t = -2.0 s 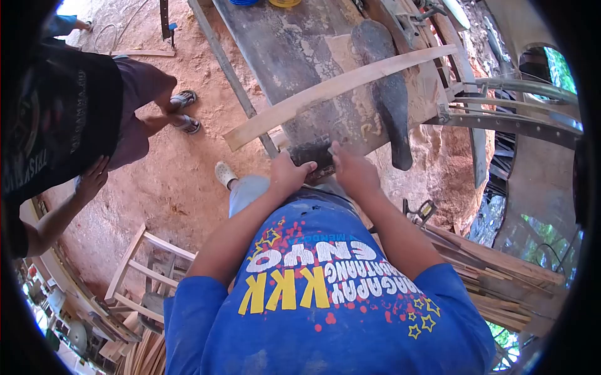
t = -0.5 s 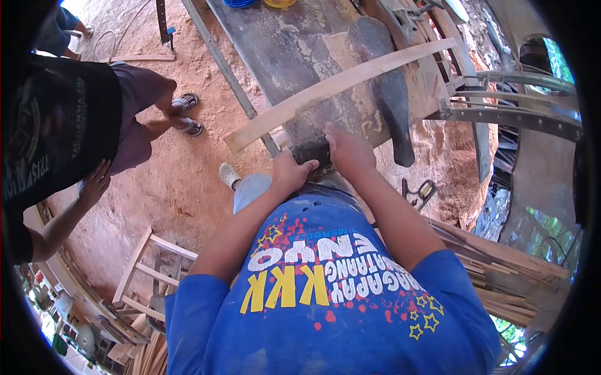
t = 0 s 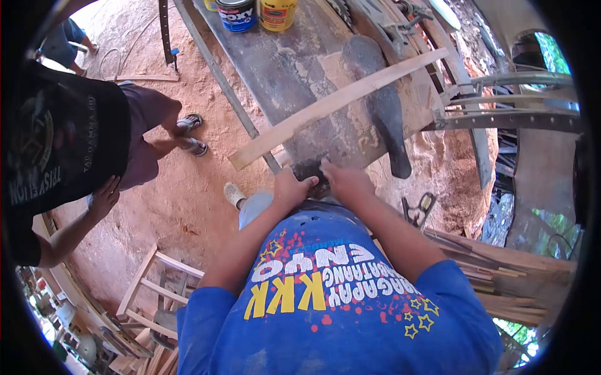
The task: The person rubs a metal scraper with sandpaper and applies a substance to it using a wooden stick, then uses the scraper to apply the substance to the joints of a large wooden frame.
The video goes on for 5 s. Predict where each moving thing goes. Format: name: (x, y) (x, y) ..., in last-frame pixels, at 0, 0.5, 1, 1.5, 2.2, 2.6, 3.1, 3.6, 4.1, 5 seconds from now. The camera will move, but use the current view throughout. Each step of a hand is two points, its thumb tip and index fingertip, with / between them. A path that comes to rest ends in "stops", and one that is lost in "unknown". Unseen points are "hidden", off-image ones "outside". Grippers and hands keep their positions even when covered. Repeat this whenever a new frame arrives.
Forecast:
dark flat metal scraper: (308, 172) (307, 168) (314, 162) (314, 162) (314, 162) (314, 162) (313, 170) (316, 167) (314, 167) (230, 188)
long metal file: (324, 166) (322, 166) (324, 176) (327, 188) (331, 192) (351, 181) (329, 166) (329, 163) (326, 155) (329, 178)
left hand: (313, 179)/(301, 178) (311, 181)/(302, 178) (313, 174)/(289, 150) (306, 168)/(307, 173) (311, 172)/(317, 181) (303, 167)/(283, 162) (317, 185)/(313, 196) (308, 171)/(289, 176) (307, 170)/(289, 175) (217, 192)/(211, 186)
right hand: (330, 174)/(328, 162) (326, 176)/(322, 165) (339, 178)/(346, 157) (347, 209)/(345, 182) (341, 207)/(335, 188) (361, 195)/(356, 183) (341, 182)/(334, 168) (342, 182)/(335, 169) (338, 171)/(332, 162) (342, 193)/(335, 177)

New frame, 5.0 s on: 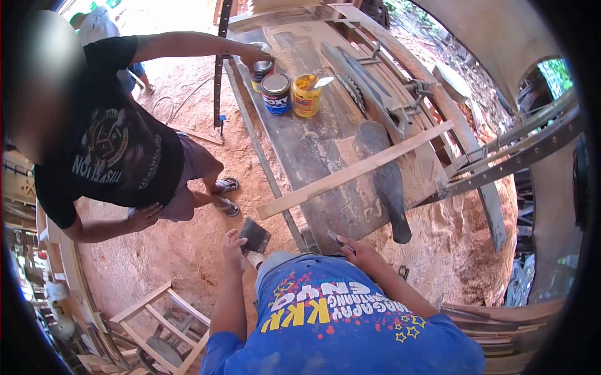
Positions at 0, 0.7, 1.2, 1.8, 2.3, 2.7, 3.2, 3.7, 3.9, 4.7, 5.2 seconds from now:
dark flat metal scraper: (254, 235) (204, 257) (205, 277) (208, 306) (174, 269) (162, 271) (166, 264) (159, 204) (150, 182) (160, 148) (168, 127)
long metal file: (335, 238) (234, 242) (239, 238) (199, 256) (177, 217) (158, 235) (164, 203) (173, 172) (175, 164) (184, 128) (192, 107)
blue epoxy can: (276, 95) (276, 95) (276, 95) (276, 95) (276, 95) (276, 95) (276, 95) (276, 95) (276, 95) (262, 82) (239, 32)
left hand: (243, 237)/(239, 233) (217, 238)/(218, 237) (241, 259)/(246, 255) (223, 283)/(221, 266) (184, 242)/(193, 251) (162, 258)/(163, 257) (167, 253)/(169, 256) (170, 189)/(169, 194) (166, 170)/(166, 175) (161, 153)/(158, 159) (183, 119)/(179, 126)
right hand: (344, 250)/(341, 238) (235, 252)/(243, 245) (235, 251)/(244, 248) (188, 241)/(195, 253) (178, 214)/(188, 213) (195, 213)/(200, 209) (264, 207)/(272, 204) (252, 197)/(261, 199) (230, 158)/(239, 161) (256, 90)/(274, 67) (243, 47)/(256, 24)

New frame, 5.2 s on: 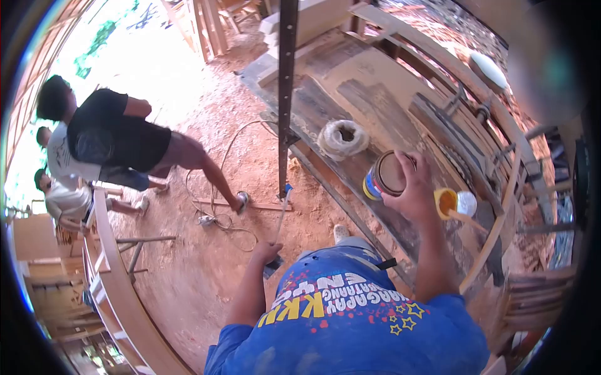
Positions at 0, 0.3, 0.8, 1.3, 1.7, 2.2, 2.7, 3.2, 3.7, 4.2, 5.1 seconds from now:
dark flat metal scraper: (272, 267) (280, 266) (276, 303) (260, 308) (238, 333) (211, 345) (155, 339) outside outside (176, 350) (162, 228)
long metal file: (280, 223) (277, 228) (258, 267) (244, 276) (204, 311) (182, 348) outside outside (169, 374) hidden hidden
left hand: (281, 246)/(275, 250) (281, 249)/(277, 252) (274, 290)/(269, 292) (253, 296)/(254, 295) (223, 324)/(228, 323) (195, 331)/(202, 336) (145, 331)/(151, 336) outside (175, 374)/outside outside (156, 223)/(160, 222)
right hand: (389, 192)/(401, 151) (380, 197)/(412, 154) (374, 195)/(389, 167) (378, 188)/(392, 175) (241, 270)/(243, 274) (226, 276)/(230, 269) (181, 266)/(185, 261) (172, 289)/(175, 284) (184, 305)/(187, 299) (211, 297)/(216, 294) (162, 230)/(165, 224)

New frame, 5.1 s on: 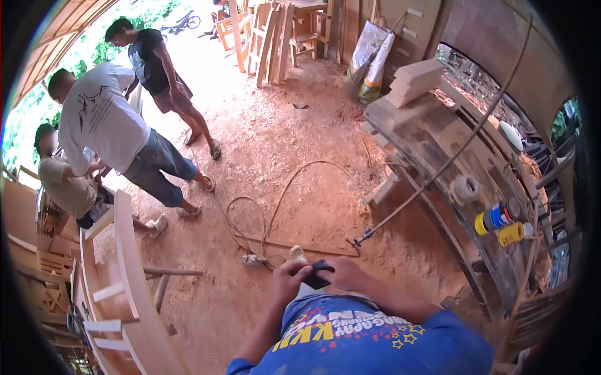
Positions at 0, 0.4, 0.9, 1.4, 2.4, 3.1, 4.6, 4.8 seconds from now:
dark flat metal scraper: (317, 275) (283, 175) (253, 93) (219, 67) (213, 24) (215, 20) (224, 41) (224, 29)
small rectangular wooden board: hidden hidden hidden hidden (223, 53) (223, 53) (225, 45) (221, 31)
left hand: (308, 267)/(308, 265) (279, 162)/(280, 165) (235, 97)/(235, 100) (212, 70)/(214, 73) (192, 72)/(193, 73) (196, 37)/(195, 38) (223, 44)/(223, 43) (218, 31)/(219, 28)
right hand: (319, 276)/(318, 268) (283, 171)/(281, 168) (254, 90)/(253, 92) (218, 63)/(216, 65) (214, 22)/(215, 23) (215, 20)/(217, 19) (224, 40)/(225, 41) (223, 28)/(224, 29)

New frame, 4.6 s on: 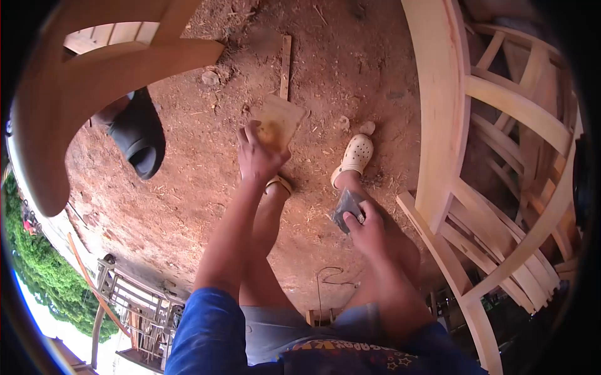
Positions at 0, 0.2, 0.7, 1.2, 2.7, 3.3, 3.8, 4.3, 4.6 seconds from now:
dark flat metal scraper: (347, 210) (375, 264) hidden hidden outside hidden hidden hidden outside
small rectangular wooden board: (276, 126) (286, 212) hidden hidden outside outside outside outside outside
left hand: (283, 150)/(256, 124) (279, 256)/(233, 234) unknown
right hand: (348, 211)/(355, 211) (378, 274)/(381, 258) unknown

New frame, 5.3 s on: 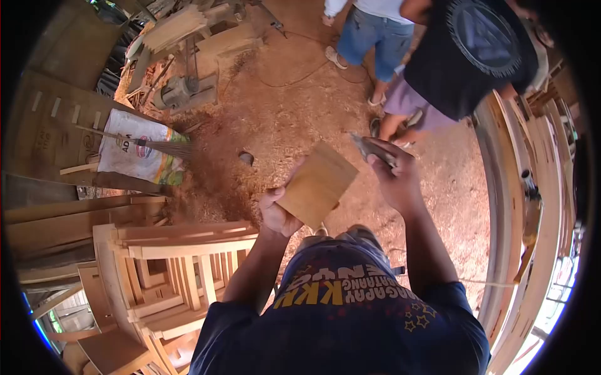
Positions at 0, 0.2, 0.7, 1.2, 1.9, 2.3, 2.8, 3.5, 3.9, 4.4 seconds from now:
dark flat metal scraper: (372, 151) (357, 114) (277, 15) outside outside outside outside outside outside outside
small rectangular wooden board: (316, 185) (310, 133) (263, 19) outside outside outside outside outside outside outside
left hand: (281, 190)/(307, 157) (277, 134)/(290, 113) (251, 19)/(273, 19) outside outside outside outside outside outside outside
right hand: (375, 158)/(369, 142) (355, 118)/(355, 110) (277, 18)/(270, 17) outside outside outside outside outside outside outside

